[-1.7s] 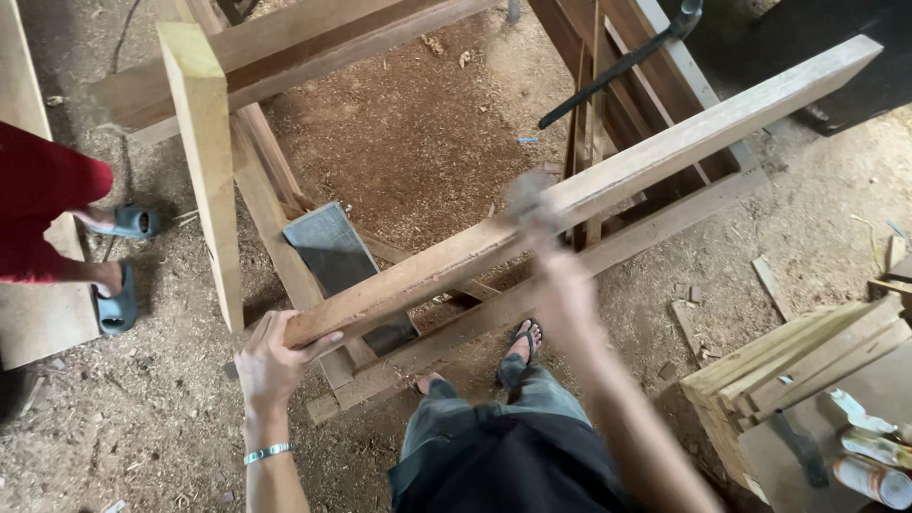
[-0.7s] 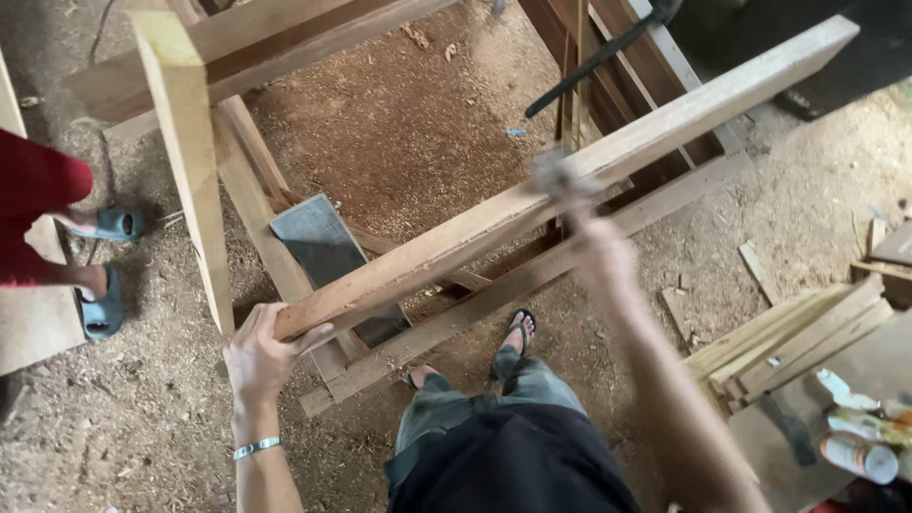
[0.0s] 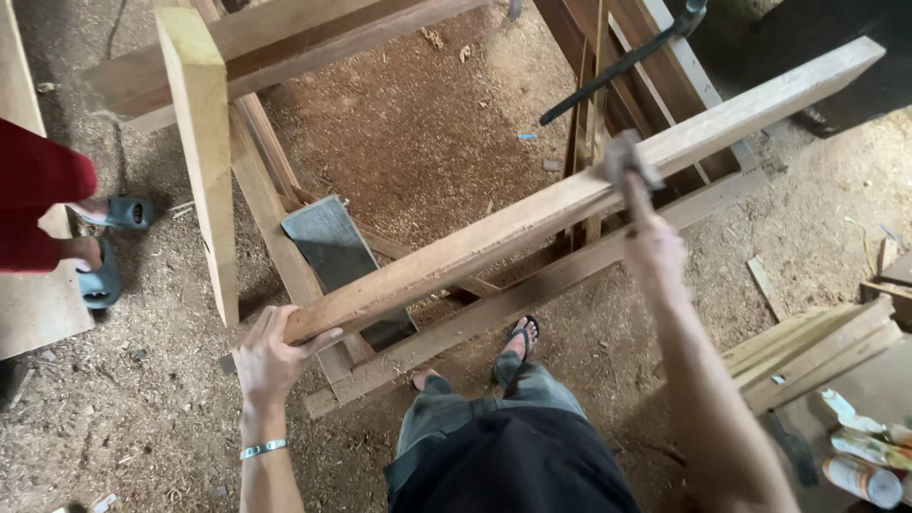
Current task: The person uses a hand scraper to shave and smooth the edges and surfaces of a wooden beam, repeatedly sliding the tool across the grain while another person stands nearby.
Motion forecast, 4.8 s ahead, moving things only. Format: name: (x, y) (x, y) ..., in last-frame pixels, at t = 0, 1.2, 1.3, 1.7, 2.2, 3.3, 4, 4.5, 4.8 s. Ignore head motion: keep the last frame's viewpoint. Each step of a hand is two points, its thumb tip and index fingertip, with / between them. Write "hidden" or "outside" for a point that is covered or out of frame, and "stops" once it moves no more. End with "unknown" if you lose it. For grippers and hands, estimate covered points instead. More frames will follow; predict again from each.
hand scraper with gray head and dark handle: (631, 171) (618, 154) (648, 154) (467, 237) (558, 207) (618, 200) (619, 188) (622, 190) (606, 195)
left hand: (341, 333)/(296, 318) (344, 335)/(301, 321) (345, 336)/(302, 321) (349, 338)/(306, 325) (351, 341)/(307, 326) (365, 331)/(331, 340) (754, 343)/(773, 363) (708, 343)/(672, 334) (413, 308)/(371, 296)
right hand: (626, 221)/(624, 172) (604, 227)/(606, 196) (612, 206)/(605, 171) (498, 260)/(513, 247) (571, 267)/(561, 205) (628, 256)/(624, 201) (629, 249)/(624, 188) (626, 245)/(624, 186) (618, 260)/(599, 193)

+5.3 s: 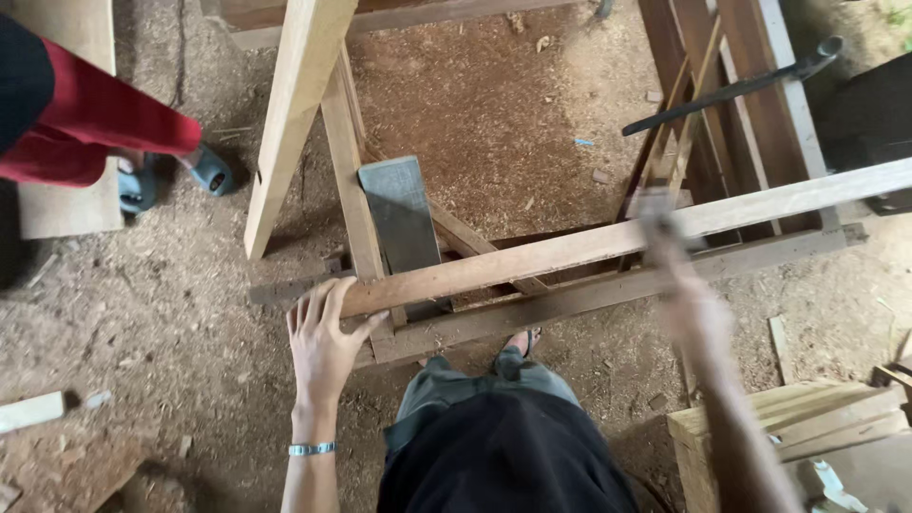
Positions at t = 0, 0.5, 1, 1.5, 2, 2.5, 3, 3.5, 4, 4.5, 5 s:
hand scraper with gray head and dark handle: (658, 228) (548, 265) (541, 249) (644, 235) (524, 273) (537, 275) (533, 270) (528, 280) (530, 276) (551, 273) (552, 267)
left hand: (381, 321)/(346, 282) (368, 328)/(347, 288) (372, 321)/(348, 284) (387, 326)/(338, 284) (526, 331)/(503, 287) (577, 340)/(531, 286) (558, 331)/(525, 290) (547, 330)/(527, 287) (535, 341)/(503, 292) (538, 338)/(526, 276) (539, 334)/(515, 285)
right hand: (655, 271)/(661, 248) (598, 305)/(587, 263) (563, 300)/(562, 258) (624, 295)/(649, 239) (525, 344)/(530, 274) (577, 349)/(561, 324) (569, 228)/(553, 198) (572, 226)/(547, 216) (587, 208)/(568, 210) (585, 207)/(575, 212) (574, 205)/(570, 205)

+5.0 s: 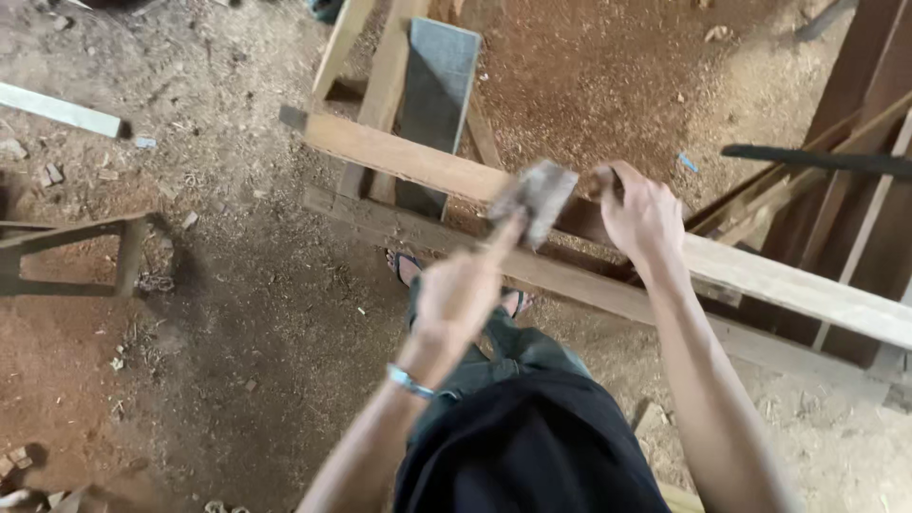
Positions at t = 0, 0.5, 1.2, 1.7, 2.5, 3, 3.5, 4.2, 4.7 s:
hand scraper with gray head and dark handle: (533, 205) (532, 204) (350, 131) (394, 129) (334, 156) (460, 166) (369, 140) (417, 155) (409, 148)
left hand: (481, 260)/(487, 200) (475, 257)/(491, 202) (405, 210)/(398, 163) (407, 204)/(397, 139) (375, 245)/(355, 197) (436, 227)/(438, 186) (385, 222)/(370, 161) (421, 237)/(410, 174) (400, 222)/(399, 165)
right hand: (603, 166)/(603, 169) (605, 174)/(605, 174) (607, 173)/(607, 180) (604, 171)/(606, 178) (609, 167)/(611, 179) (605, 168)/(610, 181) (565, 265)/(594, 213) (592, 304)/(617, 255) (677, 226)/(687, 198)

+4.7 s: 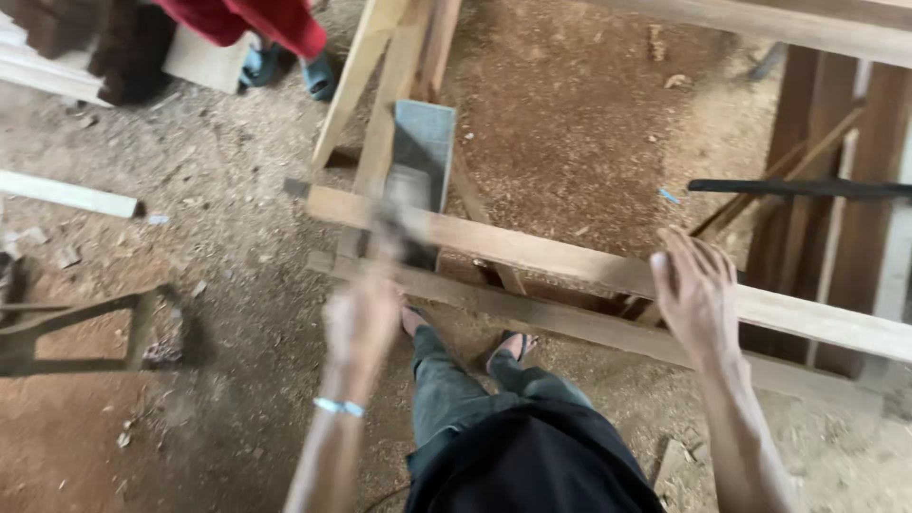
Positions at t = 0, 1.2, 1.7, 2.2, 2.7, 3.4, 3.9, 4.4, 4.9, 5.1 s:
hand scraper with gray head and dark handle: (398, 214) (428, 212) (388, 205) (389, 209) (401, 197) (396, 193) (425, 190) (476, 235) (521, 241) (428, 197)
left hand: (396, 281)/(390, 230) (438, 284)/(434, 238) (397, 265)/(389, 220) (395, 260)/(394, 235) (408, 272)/(402, 217) (396, 259)/(397, 218) (412, 267)/(420, 224) (443, 287)/(451, 291) (481, 303)/(495, 257) (414, 270)/(419, 242)
right hand: (656, 258)/(662, 231) (666, 253)/(673, 266) (668, 251)/(672, 261) (665, 254)/(672, 266) (667, 253)/(673, 274) (661, 246)/(671, 263) (668, 249)/(674, 260) (664, 259)/(672, 253) stops

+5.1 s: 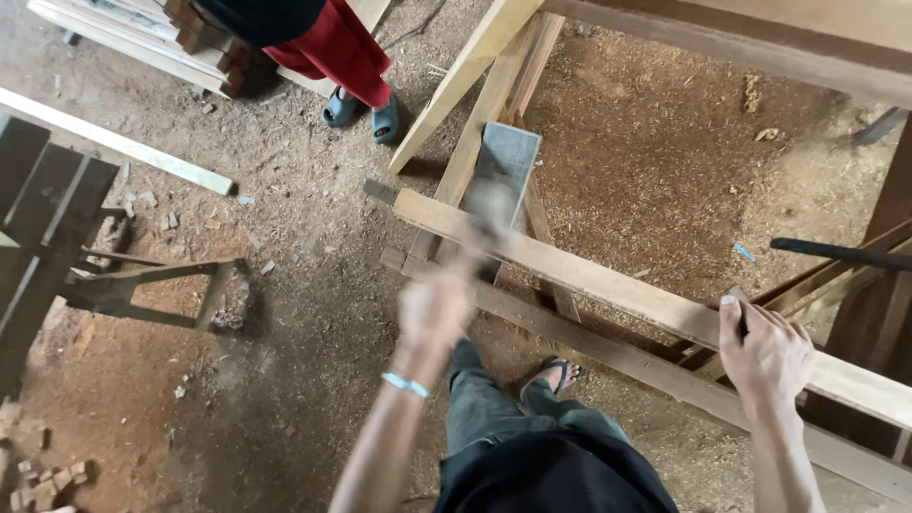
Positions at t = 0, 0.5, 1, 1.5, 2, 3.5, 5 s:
hand scraper with gray head and dark handle: (487, 217) (446, 205) (417, 209) (411, 211) (404, 215) (430, 225) (470, 231)
left hand: (465, 284)/(474, 258) (430, 258)/(434, 233) (416, 276)/(425, 233) (421, 283)/(422, 243) (419, 283)/(417, 248) (427, 286)/(424, 255) (449, 298)/(459, 257)
right hand: (728, 300)/(735, 300) (728, 302)/(735, 315) (725, 300)/(735, 307) (724, 303)/(731, 323) (722, 303)/(726, 318) (721, 309)/(727, 323) (723, 300)/(731, 312)

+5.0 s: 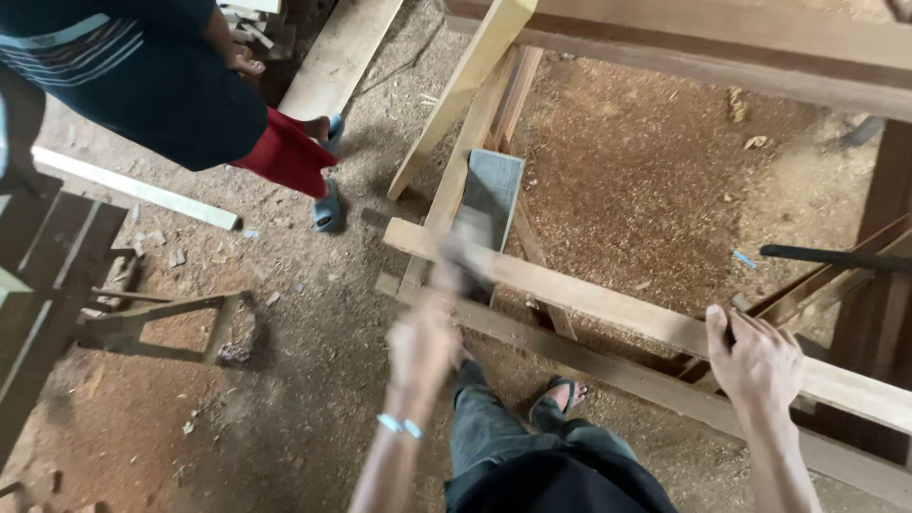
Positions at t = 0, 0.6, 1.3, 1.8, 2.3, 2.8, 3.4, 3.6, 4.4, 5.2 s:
hand scraper with gray head and dark handle: (463, 252) (379, 231) (434, 238) (365, 219) (356, 219) (351, 228) (427, 226) (438, 239) (363, 247) (398, 291)
left hand: (446, 318)/(453, 277) (388, 288)/(377, 250) (428, 309)/(426, 257) (376, 282)/(364, 228) (359, 279)/(355, 231) (355, 285)/(351, 239) (404, 289)/(417, 242) (411, 286)/(418, 250) (372, 308)/(350, 260) (422, 359)/(391, 309)
right hand: (717, 309)/(727, 321) (716, 312)/(723, 325) (711, 314)/(719, 330) (710, 311)/(718, 329) (714, 310)/(721, 325) (716, 314)/(722, 328) (713, 311)/(719, 325) (714, 313)/(721, 333) (680, 338)/(698, 324) (644, 354)/(684, 323)

